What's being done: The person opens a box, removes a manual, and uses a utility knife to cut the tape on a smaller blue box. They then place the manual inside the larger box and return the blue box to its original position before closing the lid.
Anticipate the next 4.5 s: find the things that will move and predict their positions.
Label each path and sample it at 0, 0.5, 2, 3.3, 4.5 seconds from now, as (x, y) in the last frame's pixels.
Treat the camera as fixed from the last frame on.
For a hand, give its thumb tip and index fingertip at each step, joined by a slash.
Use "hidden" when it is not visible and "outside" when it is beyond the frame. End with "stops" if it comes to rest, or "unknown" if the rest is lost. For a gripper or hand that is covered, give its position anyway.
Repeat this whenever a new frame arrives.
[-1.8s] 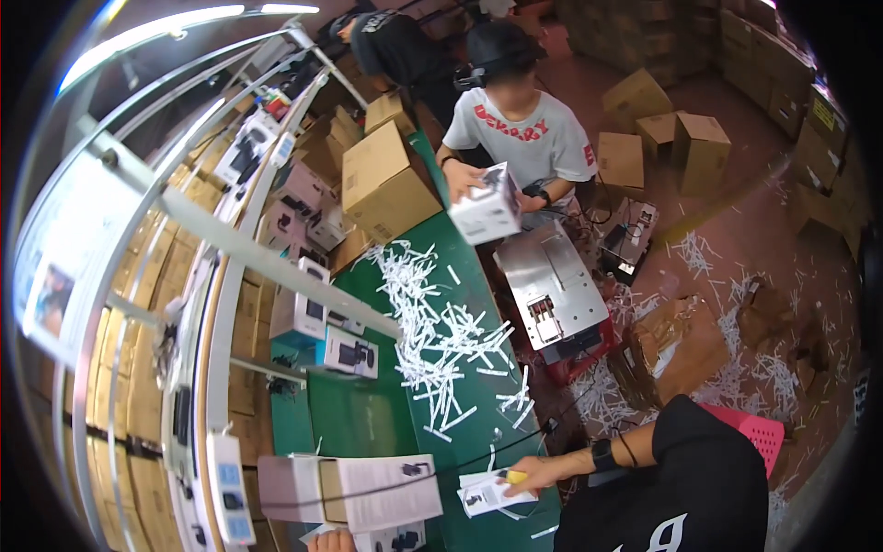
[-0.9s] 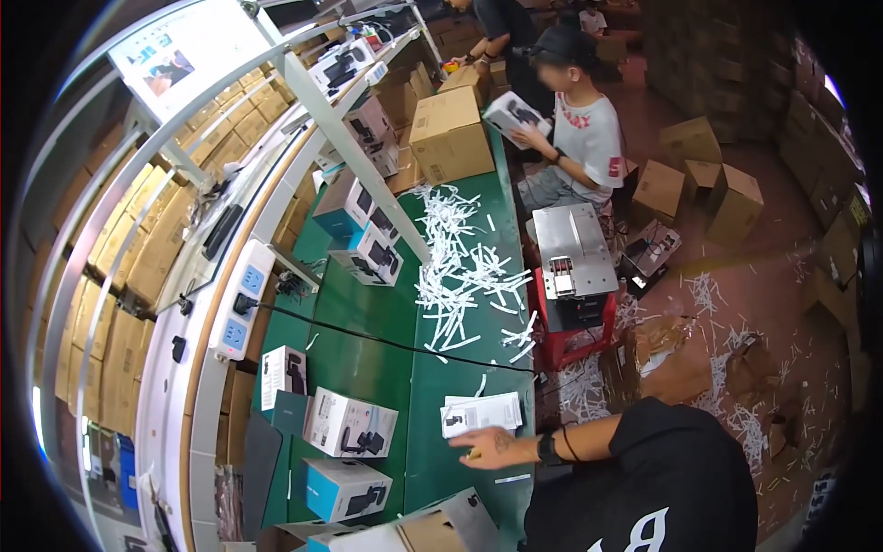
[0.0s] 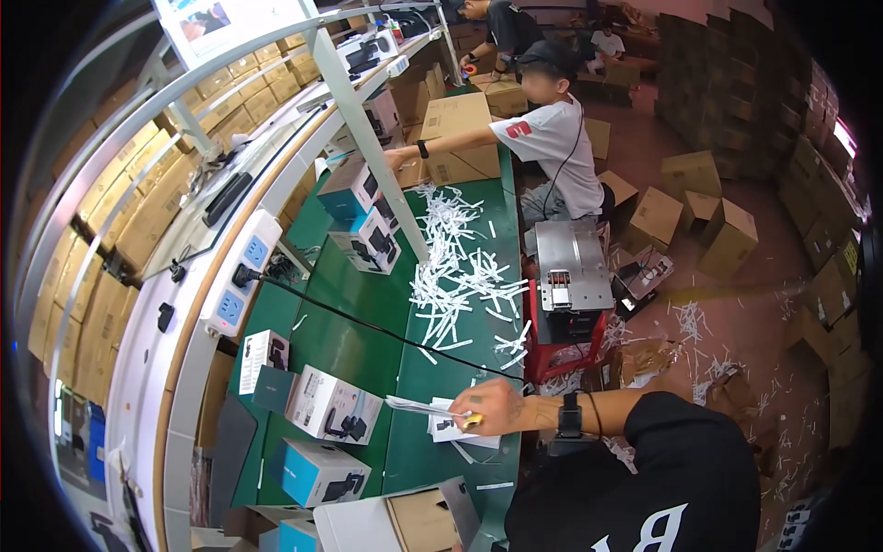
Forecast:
blue and white product box: (425, 520) (418, 479) (433, 520) (434, 532) (428, 538)
yellow utility knife: (472, 418) (432, 517) (443, 487) (441, 497) hidden
white folded manual: (421, 407) (416, 541) hidden hidden hidden
left hand: (467, 544)/(451, 545) (473, 527)/(442, 529) (471, 518)/(421, 505) (476, 519)/(415, 517) (473, 536)/(467, 533)
right hand: (458, 427)/(467, 418) (427, 526)/(429, 518) (453, 499)/(435, 482) (442, 504)/(454, 494) outside

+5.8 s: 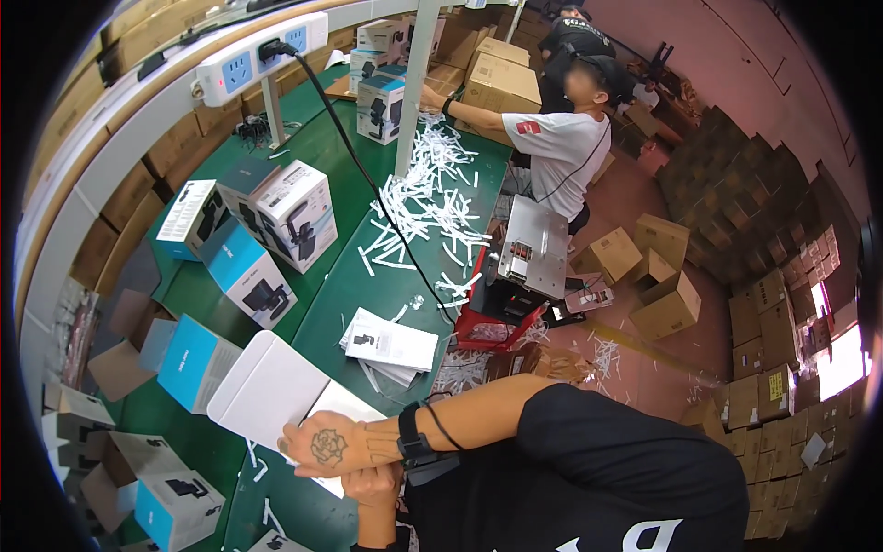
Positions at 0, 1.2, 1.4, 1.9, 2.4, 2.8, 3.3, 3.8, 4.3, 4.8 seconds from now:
blue and white product box: (335, 431) (326, 458) (328, 473) (340, 462) (341, 471) (335, 480) (330, 470) (332, 475) (313, 472) (320, 473)
yellow utility knife: hidden (276, 382) (371, 458) (401, 442) (408, 466) (369, 462) (349, 467) (416, 387) (361, 446) (388, 454)
left hand: (383, 449)/(372, 437) (375, 467)/(361, 455) (338, 487)/(325, 466) (352, 480)/(338, 466) (368, 477)/(364, 458) (360, 482)/(348, 458) (359, 483)/(347, 462) (367, 488)/(357, 474) (391, 527)/(377, 511) (362, 517)/(319, 501)
right hand: (307, 472)/(300, 450) (267, 406)/(272, 398) (360, 476)/(349, 464) (400, 453)/(391, 441) (385, 457)/(383, 459) (372, 467)/(375, 449) (355, 485)/(349, 463) (411, 429)/(388, 395) (364, 474)/(340, 449) (379, 472)/(359, 458)

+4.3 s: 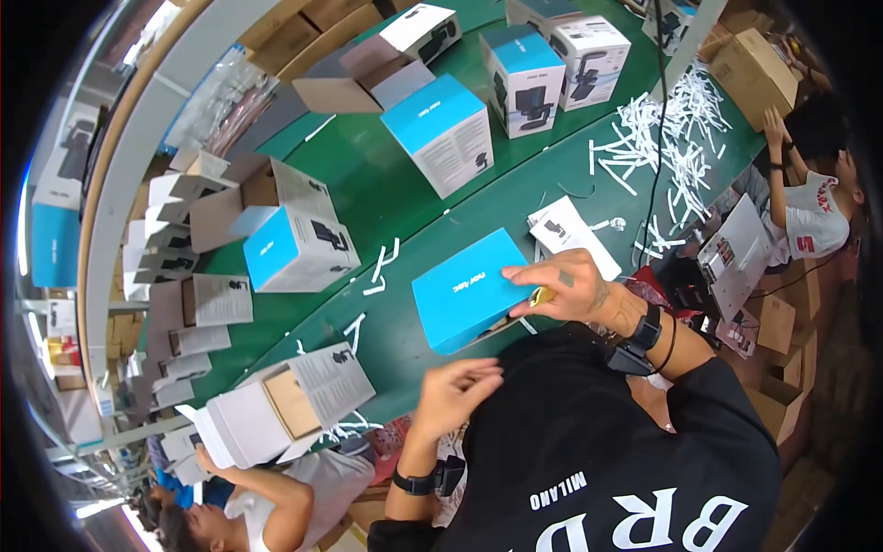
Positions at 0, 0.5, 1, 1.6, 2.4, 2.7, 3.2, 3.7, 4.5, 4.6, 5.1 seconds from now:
blue and white product box: (472, 291) (471, 297) (472, 302) (367, 167) (348, 162) stops
blue and white product box: (276, 193) (276, 193) (276, 193) (276, 193) (416, 278) (426, 331) (419, 293) (407, 307) (406, 333) stops
yellow utility knife: (539, 295) (548, 319) (541, 335) (593, 248) (669, 189) (513, 334) (412, 358) (442, 389) (474, 305) (475, 303) (462, 301)
white folded manual: (573, 235) (573, 235) (573, 235) (565, 243) (617, 210) (464, 287) (394, 325) (408, 373) hidden hidden hidden
left hand: (492, 383)/(492, 361) (472, 358)/(453, 320) (504, 339)/(504, 286) (368, 183)/(310, 167) (293, 302)/(291, 281) (343, 332)/(345, 312) (342, 358)/(352, 336) (390, 393)/(387, 366) (462, 358)/(418, 316) (466, 358)/(420, 316) (463, 359)/(409, 316)
right hand: (519, 321)/(521, 285) (525, 329)/(524, 305) (530, 326)/(529, 314) (591, 261)/(587, 240) (623, 178)/(633, 171) (469, 322)/(492, 305) (400, 372)/(405, 357) (432, 378)/(432, 372) (473, 315)/(483, 301) (472, 314)/(481, 304) (455, 320)/(469, 302)

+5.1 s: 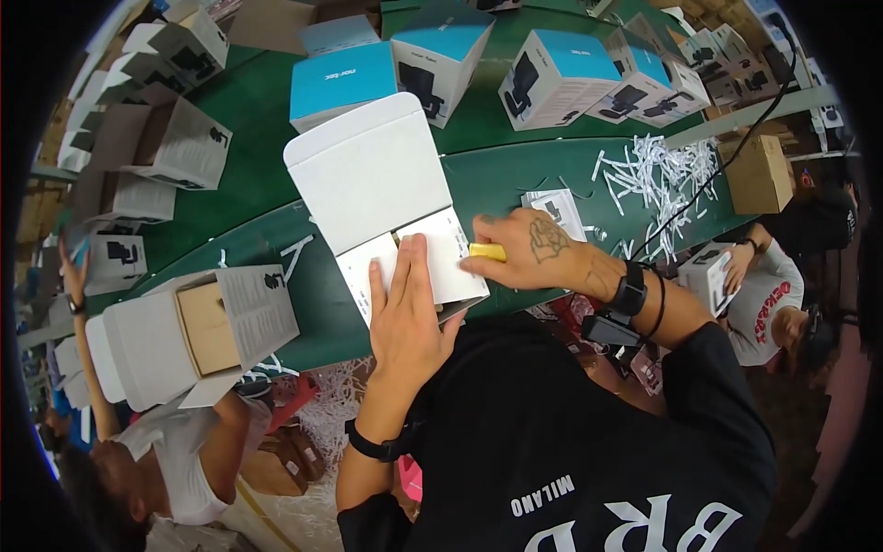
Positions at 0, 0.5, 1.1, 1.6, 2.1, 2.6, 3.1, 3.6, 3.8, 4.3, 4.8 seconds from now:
blue and white product box: (410, 266) (399, 287) (399, 271) (397, 277) (404, 291) (433, 288) (430, 296) (432, 278) (418, 271) (408, 270) (420, 270)
yellow utility knife: (484, 251) (419, 267) (335, 315) (327, 404) (464, 214) (498, 301) (533, 333) (561, 360) (511, 259) (483, 296) (488, 339)
left hand: (459, 311)/(426, 248) (455, 318)/(454, 290) (459, 316)/(463, 295) (460, 325)/(465, 304) (438, 316)/(425, 269) (451, 318)/(445, 274) (454, 330)/(446, 287) (446, 328)/(442, 292) (419, 306)/(420, 273) (387, 323)/(362, 293) (407, 332)/(399, 273)
right hand: (472, 269)/(490, 255) (416, 268)/(431, 246) (341, 336)/(352, 314) (384, 315)/(375, 283) (443, 220)/(437, 224) (492, 308)/(493, 314) (477, 309)/(493, 312) (533, 398)/(552, 360) (478, 308)/(489, 248) (459, 310)/(450, 274) (490, 324)/(464, 305)

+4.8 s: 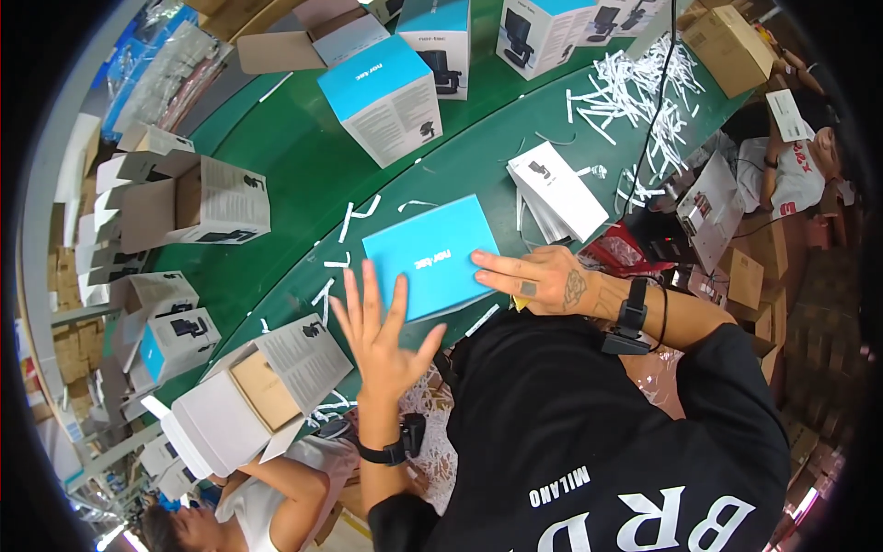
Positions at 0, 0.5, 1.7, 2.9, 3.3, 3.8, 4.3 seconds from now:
blue and white product box: (432, 258) (441, 244) (266, 129) stops
blue and white product box: (218, 200) (218, 200) (212, 102) (352, 266) (354, 288) (368, 280) (375, 295)
yellow utility knife: (519, 301) (502, 294) (585, 168) (355, 350) (376, 221) (432, 226) (414, 232)
white folded manual: (557, 189) (557, 189) (572, 177) (298, 394) hidden hidden hidden
left hand: (440, 319)/(411, 267) (440, 299)/(433, 212) (114, 177)/(138, 158) (291, 374)/(284, 339) (321, 342)/(289, 328) (415, 297)/(349, 252) (425, 308)/(360, 286)
right hand: (518, 287)/(482, 276) (477, 291)/(482, 272) (563, 181)/(577, 172) (365, 351)/(365, 331) (359, 257)/(391, 245) (416, 249)/(441, 232) (418, 232)/(430, 236)

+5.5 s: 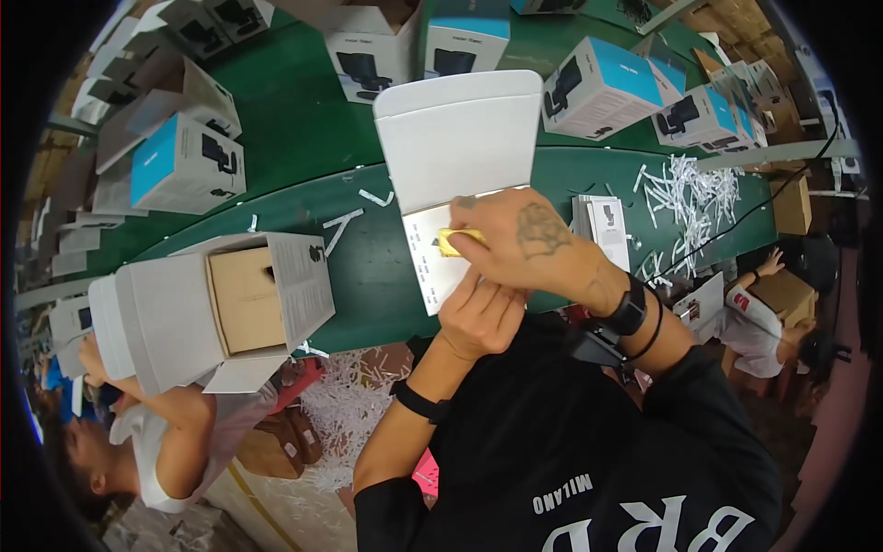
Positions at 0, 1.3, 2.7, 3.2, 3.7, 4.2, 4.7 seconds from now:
blue and white product box: (466, 251) (480, 246) (478, 232) (492, 251) (512, 269) (476, 285) (449, 284)
yellow utility knife: (458, 241) (583, 220) (557, 259) (591, 260) (576, 311) (556, 307) (543, 295)
left hand: (522, 285)/(513, 280) (522, 300)/(518, 282) (476, 259)/(429, 218) (524, 309)/(498, 259) (541, 301)/(541, 276) (519, 323)/(523, 294) (483, 326)/(489, 306)
right hand: (457, 243)/(462, 229) (554, 152)/(535, 149) (523, 249)/(530, 204) (572, 266)/(569, 244) (577, 310)/(569, 325) (548, 307)/(559, 318) (522, 320)/(546, 313)

